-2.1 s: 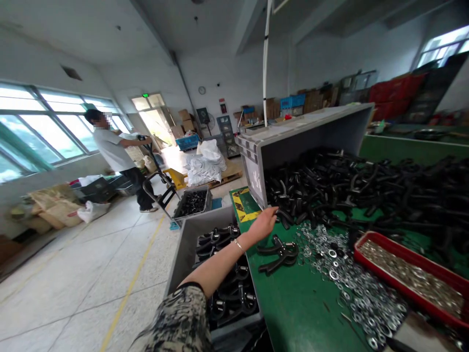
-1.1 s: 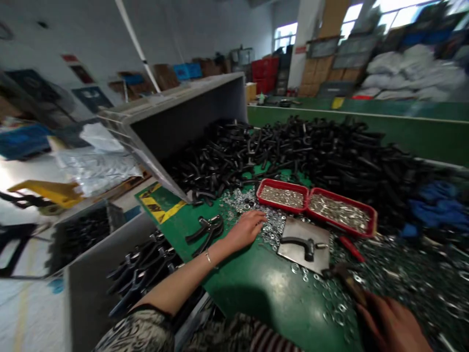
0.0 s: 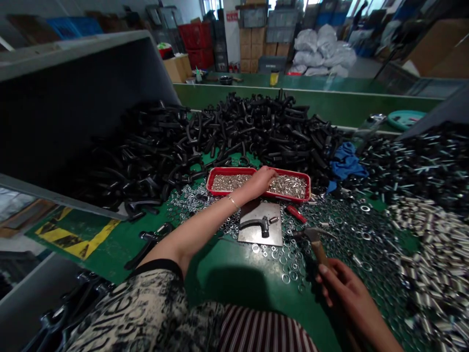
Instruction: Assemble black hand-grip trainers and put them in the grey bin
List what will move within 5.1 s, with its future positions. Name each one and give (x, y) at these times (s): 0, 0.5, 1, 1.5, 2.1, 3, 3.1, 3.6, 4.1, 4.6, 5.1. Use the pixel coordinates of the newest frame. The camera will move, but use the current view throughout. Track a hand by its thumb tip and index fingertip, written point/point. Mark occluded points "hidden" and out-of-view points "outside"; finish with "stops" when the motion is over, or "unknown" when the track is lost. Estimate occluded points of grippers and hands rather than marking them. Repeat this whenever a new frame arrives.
wooden-handled claw hammer: (328, 274) (313, 254) (309, 249) (298, 239) (322, 234) (335, 256) stops
black grip handle with spring socket: (257, 224) (257, 224) (262, 226) (262, 228) (257, 222) (280, 234) (280, 228) (282, 236) (273, 246) (274, 245) (270, 269)
black grip handle with hooked head: hidden hidden hidden hidden hidden hidden hidden (240, 145) (254, 236) (257, 227) (267, 235)
steel coil spring: (273, 220) (273, 220) (273, 220) (272, 219) (270, 218) (302, 229) (304, 222) (285, 215) (268, 223) (272, 221) (271, 219)
left hand: (272, 179)/(276, 179) (264, 210)/(264, 210) (266, 214)/(264, 217) (268, 237)/(265, 204) (262, 229)/(254, 206) (247, 156)/(255, 155) (248, 156)/(253, 159) (247, 134)/(241, 133) (261, 210)/(265, 219) (265, 216)/(266, 217) (272, 243)/(271, 236)
right hand: (321, 267)/(318, 266) (303, 243)/(302, 241) (302, 241)/(300, 240) (296, 240)/(286, 220) (315, 224)/(313, 210) (301, 230)/(303, 222) (303, 220)/(306, 217) (290, 210)/(282, 217) (273, 218)/(275, 223) (275, 217)/(277, 226) (270, 241)/(262, 241)

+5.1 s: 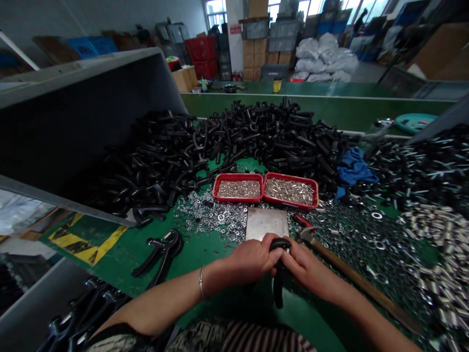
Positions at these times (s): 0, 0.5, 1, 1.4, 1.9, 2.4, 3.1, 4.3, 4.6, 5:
wooden-handled claw hammer: (350, 273) (350, 273) (350, 273) (350, 273) hidden hidden (341, 264) (381, 261) (377, 259) (377, 259)
black grip handle with spring socket: (278, 281) (266, 237) (266, 237) (266, 237) (266, 237) (266, 237) (266, 237) (259, 239) (254, 226) (256, 232)
black grip handle with hooked head: (277, 245) (264, 221) (264, 221) (264, 221) (264, 221) (264, 221) (264, 221) (268, 234) stops
left hand: (280, 253)/(279, 245) (275, 208)/(267, 210) (278, 186)/(276, 188) (283, 188)/(281, 185) (280, 181)/(278, 181) (279, 182)/(284, 181) (269, 220)/(266, 224) (269, 227)/(265, 207) (259, 232)/(259, 221) (262, 235)/(260, 223)
right hand: (279, 251)/(271, 251) (301, 198)/(299, 201) (286, 191)/(287, 191) (288, 183)/(284, 183) (288, 220)/(288, 222) (286, 217)/(286, 220) (320, 252)/(327, 255) (357, 230)/(354, 232) (321, 227)/(319, 224) (308, 221)/(310, 218)

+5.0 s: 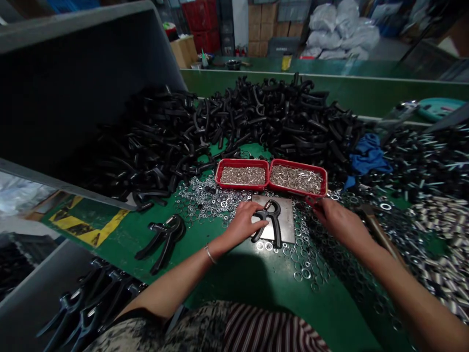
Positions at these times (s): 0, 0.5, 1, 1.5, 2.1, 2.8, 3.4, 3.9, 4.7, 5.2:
red-handled screwdriver: (313, 202) (291, 195) (287, 201) (274, 193) (292, 200) (305, 191) (289, 199) (273, 196) (279, 194) hidden
left hand: (267, 222)/(265, 210) (269, 223)/(265, 210) (270, 223)/(265, 210) (269, 224)/(266, 211) (269, 225)/(265, 211) (270, 223)/(266, 211) (269, 223)/(266, 210) (269, 223)/(265, 209) (233, 175)/(234, 175) (233, 173)/(234, 174)
right hand: (315, 210)/(317, 207) (286, 197)/(289, 197) (277, 204)/(286, 202) (271, 194)/(275, 194) (285, 201)/(289, 202) (286, 195)/(284, 195) (280, 201)/(284, 200) (266, 203)/(270, 201) (285, 192)/(285, 192) (251, 175)/(252, 175)

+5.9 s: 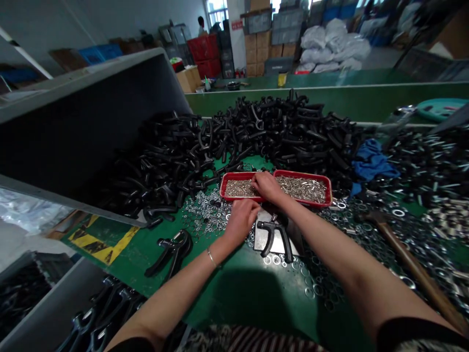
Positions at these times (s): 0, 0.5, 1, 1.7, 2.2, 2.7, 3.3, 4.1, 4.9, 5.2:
wooden-handled claw hammer: (407, 263) (407, 263) (407, 263) (407, 263) (411, 268) (366, 257) (311, 243) (336, 255) (333, 247) (332, 226)
left hand: (259, 207)/(258, 207) (275, 225)/(271, 226) (276, 226)/(273, 226) (276, 225)/(272, 226) (273, 229)/(274, 225) (243, 190)/(244, 187) (239, 182)/(240, 182) (275, 209)/(276, 211) (278, 213)/(276, 213) (275, 235)/(274, 227)
right hand: (252, 183)/(252, 183) (281, 213)/(281, 216) (280, 226)/(278, 227) (279, 229)/(278, 230) (380, 247)/(384, 242) unknown

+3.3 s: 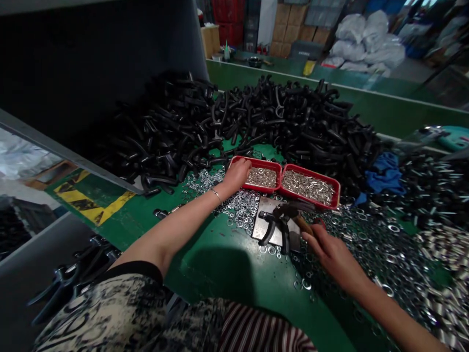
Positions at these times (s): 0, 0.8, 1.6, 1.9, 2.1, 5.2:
wooden-handled claw hammer: (319, 242) (345, 257) (342, 249) (349, 229) (323, 224) (384, 295)
black grip handle with hooked head: (285, 232) (285, 232) (285, 232) (286, 232) (285, 231) (172, 233)
left hand: (249, 168)/(249, 168) (283, 202)/(282, 205) (285, 207)/(282, 206) (279, 228)/(278, 219) (278, 230)/(277, 222) (242, 218)/(247, 219)
right hand: (304, 236)/(306, 239) (329, 241)/(326, 247) (324, 234)/(317, 232) (322, 219)/(318, 215) (306, 218)/(307, 224) (421, 259)/(411, 245)

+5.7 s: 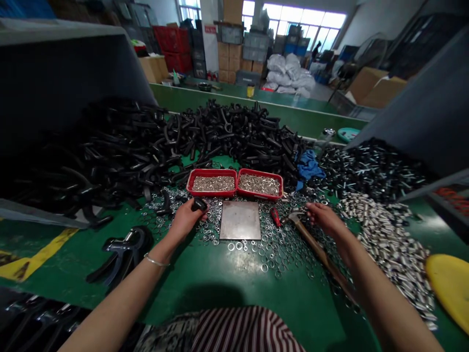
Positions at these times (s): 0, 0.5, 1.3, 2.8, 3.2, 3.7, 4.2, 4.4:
black grip handle with spring socket: (199, 205) (245, 219) (265, 211) (247, 233) (241, 232) (247, 217) (246, 224) (239, 211)
steel coil spring with adjuster screw: (309, 210) (295, 209) (278, 223) (261, 235) (269, 225) (264, 215) (249, 206) (235, 190)
left hand: (211, 208)/(207, 205) (256, 223)/(254, 220) (272, 213)/(272, 210) (262, 234)/(260, 234) (248, 239)/(250, 224) (253, 221)/(250, 210) (250, 208)/(249, 214) (242, 195)/(243, 199)
right hand: (307, 203)/(308, 210) (302, 204)/(296, 206) (277, 226)/(275, 221) (266, 231)/(263, 229) (268, 225)/(267, 221) (263, 216)/(264, 213) (265, 225)/(266, 226) (272, 243)/(272, 246)

